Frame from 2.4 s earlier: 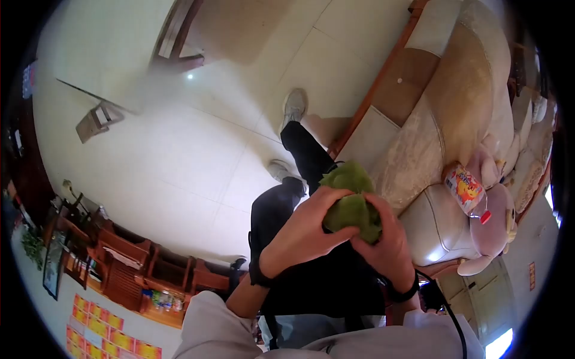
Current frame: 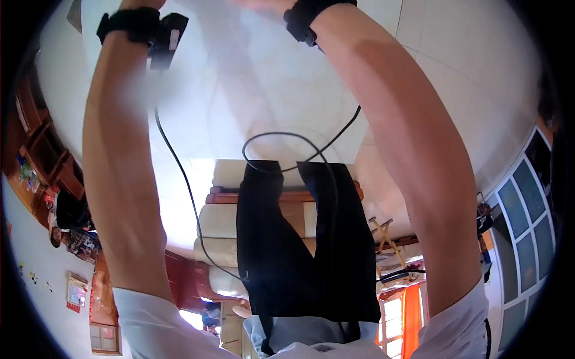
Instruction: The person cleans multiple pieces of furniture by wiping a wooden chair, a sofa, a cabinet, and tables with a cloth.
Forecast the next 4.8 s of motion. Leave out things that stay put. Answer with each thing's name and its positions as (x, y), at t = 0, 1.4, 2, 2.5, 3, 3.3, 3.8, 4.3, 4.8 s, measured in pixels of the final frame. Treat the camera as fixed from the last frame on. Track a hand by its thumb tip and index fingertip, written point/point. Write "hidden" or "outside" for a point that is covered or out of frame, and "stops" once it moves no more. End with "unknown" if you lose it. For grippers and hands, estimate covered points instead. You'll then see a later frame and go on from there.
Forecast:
green cleaning cloth: hidden (308, 115) (319, 27) (322, 16) (322, 43) (344, 44) outside outside outside
left hand: outside (332, 137)/(328, 133) (349, 51)/(343, 43) (354, 34)/(341, 29) (360, 60)/(352, 51) (384, 60)/(372, 54) outside outside unknown
right hand: outside (355, 132)/(335, 119) (375, 42)/(346, 20) (380, 27)/(346, 5) (385, 49)/(360, 40) (392, 30)/(372, 26) outside outside unknown

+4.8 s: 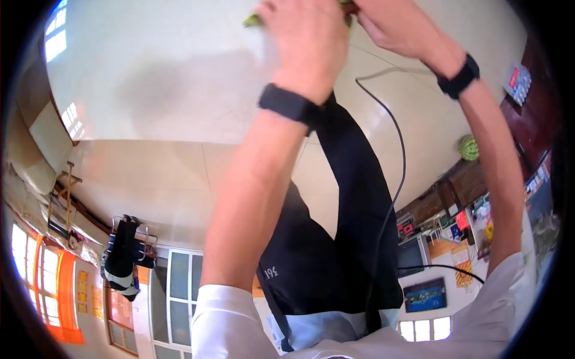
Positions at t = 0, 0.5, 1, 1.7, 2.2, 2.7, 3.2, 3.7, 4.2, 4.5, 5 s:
green cleaning cloth: (292, 11) (223, 75) (237, 93) (239, 94) (157, 72) (218, 47) (228, 81) (238, 110) (245, 132) (275, 146) (276, 99)
left hand: (333, 2)/outside (226, 97)/(227, 85) (241, 116)/(244, 107) (245, 112)/(233, 81) (195, 57)/(191, 36) (241, 59)/(226, 53) unknown
right hand: (350, 6)/outside (244, 101)/(229, 75) (267, 119)/(249, 92) (262, 114)/(243, 83) (207, 54)/(186, 23) (247, 55)/(237, 47) unknown

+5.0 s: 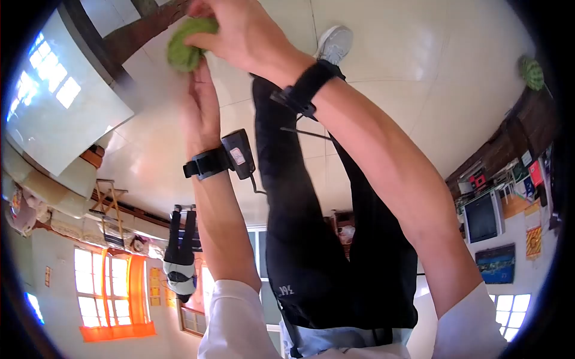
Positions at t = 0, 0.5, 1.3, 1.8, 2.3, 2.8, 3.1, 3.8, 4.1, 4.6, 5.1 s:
green cleaning cloth: (189, 43) (168, 42) (199, 29) (226, 11) outside (230, 5) (230, 18) (447, 57) (502, 117) (528, 127) hidden
left hand: (178, 65)/(176, 50) (159, 65)/(160, 51) (176, 43)/(184, 28) (194, 47)/(197, 32) (205, 27)/(213, 19) (202, 27)/(210, 18) (220, 35)/(233, 32) (469, 42)/(455, 43) (513, 117)/(506, 104) (536, 101)/(530, 87) unknown
right hand: (189, 40)/(196, 12) (171, 9)/(171, 6) (194, 7)/outside (220, 13)/(229, 9) outside (234, 7)/outside outside (436, 73)/(430, 75) (491, 133)/(488, 124) (523, 152)/(521, 144) (546, 133)/(547, 130)

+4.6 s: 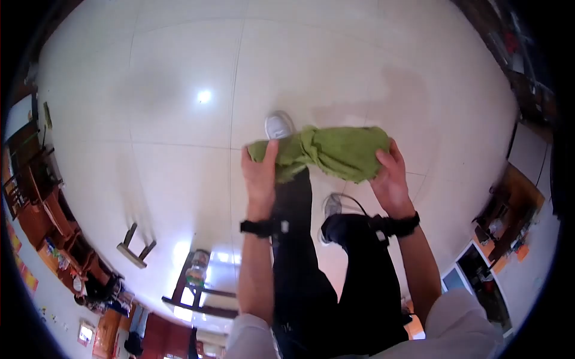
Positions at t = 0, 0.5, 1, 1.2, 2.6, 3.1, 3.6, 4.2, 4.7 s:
green cleaning cloth: (322, 152) (280, 10) outside outside outside outside outside outside hidden
left hand: (268, 136)/(262, 138) (227, 14)/(221, 18) outside outside outside outside outside outside unknown
right hand: (380, 150)/(376, 135) (339, 2)/outside outside outside outside outside outside (290, 1)/(291, 7) outside

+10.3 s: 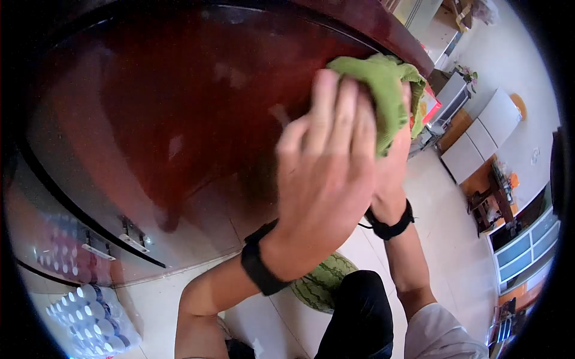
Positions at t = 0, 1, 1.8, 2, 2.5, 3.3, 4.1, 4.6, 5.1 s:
green cleaning cloth: (382, 94) (328, 170) (381, 103) (358, 136) (274, 231) hidden (189, 263) (175, 264) (204, 261)
left hand: (359, 144)/(353, 100) (315, 200)/(320, 178) (383, 172)/(374, 125) (346, 189)/(349, 149) (268, 258)/(267, 238) (203, 241)/(175, 230) (193, 284)/(186, 264) (185, 286)/(170, 267) (218, 289)/(201, 268)
right hand: (335, 124)/(365, 71) (285, 195)/(296, 172) (344, 134)/(355, 101) (324, 162)/(339, 134) (254, 242)/(268, 221) (208, 196)/(211, 158) (191, 262)/(178, 251) (179, 265)/(169, 256) (223, 258)/(211, 252)

